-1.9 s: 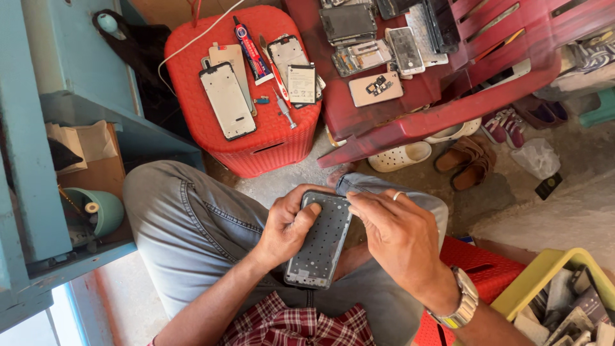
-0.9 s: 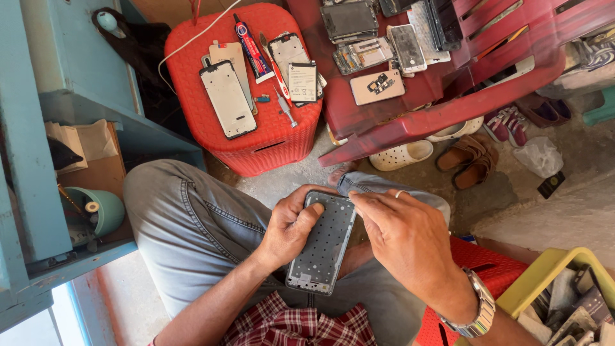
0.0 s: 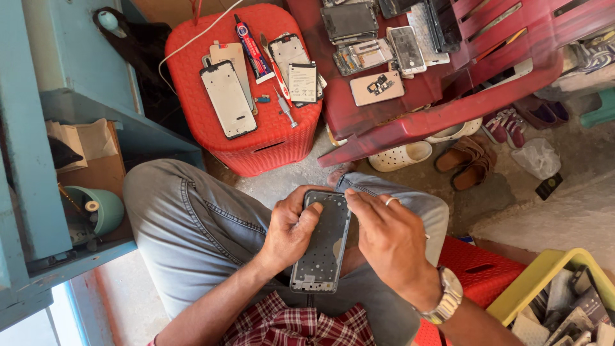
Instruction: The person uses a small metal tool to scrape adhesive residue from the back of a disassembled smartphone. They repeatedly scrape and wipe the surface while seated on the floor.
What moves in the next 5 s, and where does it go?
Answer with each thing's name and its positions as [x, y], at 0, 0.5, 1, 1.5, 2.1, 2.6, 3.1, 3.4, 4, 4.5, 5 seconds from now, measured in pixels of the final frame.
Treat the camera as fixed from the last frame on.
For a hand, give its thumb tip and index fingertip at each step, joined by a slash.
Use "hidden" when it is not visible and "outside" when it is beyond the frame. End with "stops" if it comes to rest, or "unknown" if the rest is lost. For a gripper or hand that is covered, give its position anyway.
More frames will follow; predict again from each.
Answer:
dark gray disassembled phone frame with perforated plate: [321, 242] [320, 244] [319, 249] [319, 251] [320, 246] [321, 246] [320, 244] [319, 245] [318, 255] [320, 256] [324, 245]
small metal scraper blade with red handle: hidden hidden hidden [371, 203] [368, 210] [381, 203] [374, 209] [369, 212] [376, 205] [376, 205] [384, 208]
right hand: [363, 212]/[350, 190] [360, 210]/[354, 194] [359, 207]/[362, 190] [359, 211]/[362, 199] [348, 212]/[356, 196] [353, 205]/[348, 201] [353, 203]/[351, 195] [349, 206]/[351, 197] [353, 203]/[350, 200] stops

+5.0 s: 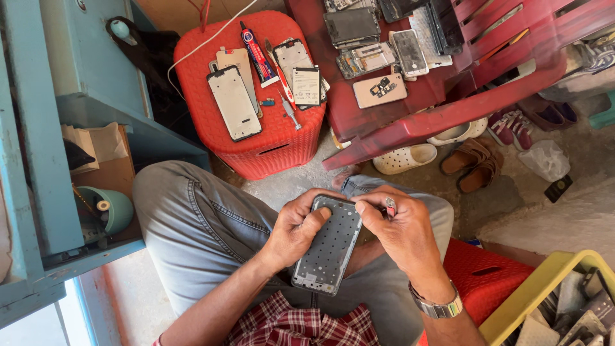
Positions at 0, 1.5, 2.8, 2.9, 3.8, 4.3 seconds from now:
dark gray disassembled phone frame with perforated plate: [328, 245] [326, 249] [333, 236] stops
small metal scraper blade with red handle: [386, 208] [386, 207] [365, 218] [361, 215] [354, 216] [347, 212]
left hand: [327, 211]/[341, 201] [325, 208]/[341, 201] [322, 199]/[334, 189] [322, 200]/[334, 187] [326, 202]/[334, 187] [327, 203]/[333, 184]
right hand: [358, 206]/[354, 203] [358, 204]/[354, 202] [371, 230]/[371, 200] [360, 227]/[362, 202] [348, 219]/[355, 201] [339, 218]/[344, 200]

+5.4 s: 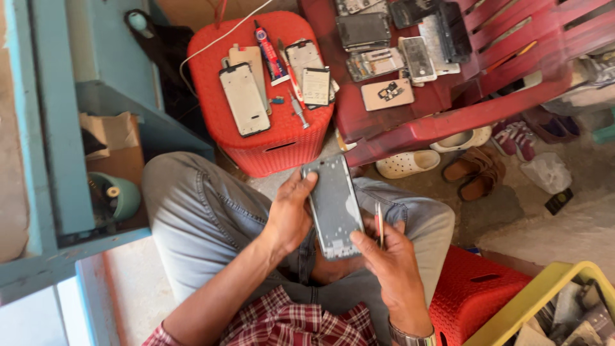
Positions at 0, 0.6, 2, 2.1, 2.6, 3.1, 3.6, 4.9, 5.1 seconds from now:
dark gray disassembled phone frame with perforated plate: [334, 207] [331, 202] [353, 202] [353, 202] [354, 204] [352, 204] [355, 211] stops
small metal scraper blade with red handle: [380, 226] [361, 256] [434, 225] [425, 226] [410, 232] [404, 233] [419, 240] [417, 223] [417, 223]
left hand: [313, 176]/[325, 170] [311, 176]/[324, 157] [324, 205]/[332, 198] [324, 204]/[332, 197] [327, 209]/[333, 199] [326, 211]/[332, 198] [326, 217]/[333, 205] [323, 216]/[340, 203] [334, 209]/[339, 201]
right hand: [355, 236]/[355, 223] [344, 241]/[350, 230] [429, 238]/[436, 209] [420, 242]/[426, 216] [404, 241]/[415, 223] [397, 241]/[410, 223] [403, 232]/[417, 216] [394, 221]/[401, 214] [404, 219]/[403, 213]

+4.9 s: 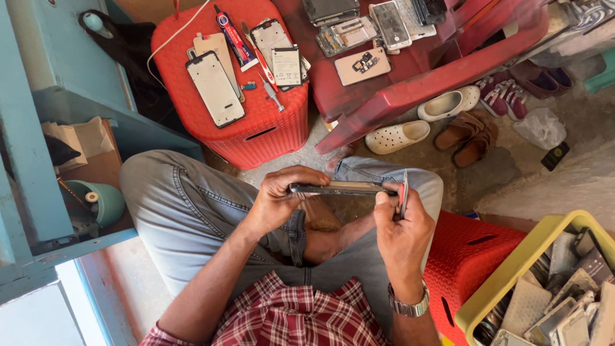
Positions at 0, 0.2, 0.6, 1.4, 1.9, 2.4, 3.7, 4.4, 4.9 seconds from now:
dark gray disassembled phone frame with perforated plate: [342, 188] [343, 188] [345, 187] [323, 211] [324, 229] [326, 229] [325, 232] [339, 222] [363, 217]
small metal scraper blade with red handle: [403, 194] [403, 194] [408, 194] [379, 215] [370, 196] [357, 196] [361, 196] [337, 198] [340, 199]
left hand: [309, 198]/[322, 183] [319, 191]/[324, 182] [318, 189]/[321, 183] [315, 183]/[321, 171] [323, 192]/[332, 179] [327, 198]/[335, 183] [326, 195]/[336, 185] [321, 195]/[336, 180] [324, 200]/[349, 187]
right hand: [380, 194]/[386, 186] [389, 191]/[388, 185] [395, 193]/[388, 182] [370, 220]/[361, 211] [368, 202]/[363, 194] [357, 199]/[356, 179] [360, 202]/[363, 184] [337, 206]/[338, 186] [342, 208]/[341, 187]

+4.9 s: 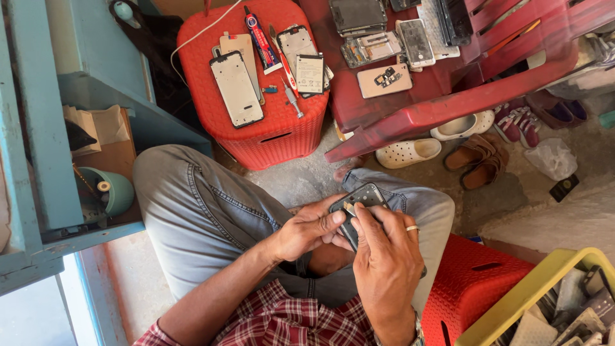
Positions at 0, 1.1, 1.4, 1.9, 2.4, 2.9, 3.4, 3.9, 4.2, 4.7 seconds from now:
dark gray disassembled phone frame with perforated plate: [375, 234] [374, 233] [374, 234] [374, 232] [373, 230] [371, 223] [369, 219] [370, 214] stops
small metal scraper blade with red handle: [356, 215] [356, 215] [356, 216] [357, 214] [356, 211] [352, 206] [351, 205] stops
right hand: [357, 224]/[358, 203] [357, 223]/[357, 204] [355, 221]/[357, 205] [358, 218]/[359, 203] [362, 216]/[359, 199] [363, 220]/[357, 196] [362, 219]/[355, 196] [356, 210]/[353, 195] [354, 209]/[352, 195] [350, 209]/[352, 196]

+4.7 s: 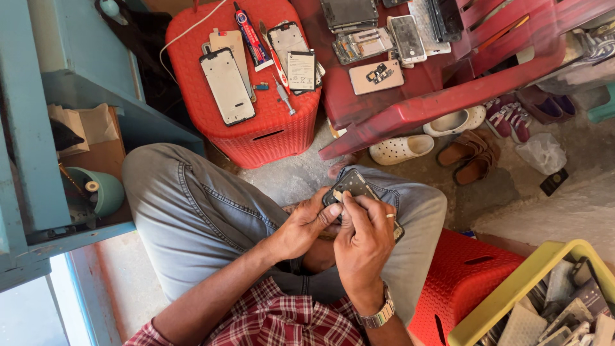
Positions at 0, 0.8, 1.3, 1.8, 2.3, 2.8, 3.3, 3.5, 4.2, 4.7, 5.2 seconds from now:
dark gray disassembled phone frame with perforated plate: [363, 210] [364, 208] [361, 210] [344, 222] [345, 224] [341, 226] [341, 227] [340, 228] [337, 228] stops
small metal scraper blade with red handle: [342, 201] [343, 201] [343, 202] [383, 220] [385, 223] [382, 225] stops
left hand: [336, 209]/[346, 198] [336, 208]/[346, 189] [333, 207]/[343, 186] [324, 194]/[334, 179] [321, 188]/[321, 176] [319, 186]/[313, 181] [318, 189]/[313, 183] stops
right hand: [344, 208]/[346, 194] [342, 207]/[347, 193] [341, 206]/[346, 192] [360, 211]/[359, 202] [358, 213]/[358, 204] [353, 214]/[353, 205] [352, 214]/[350, 208] [353, 214]/[350, 208] [352, 216]/[350, 207] stops

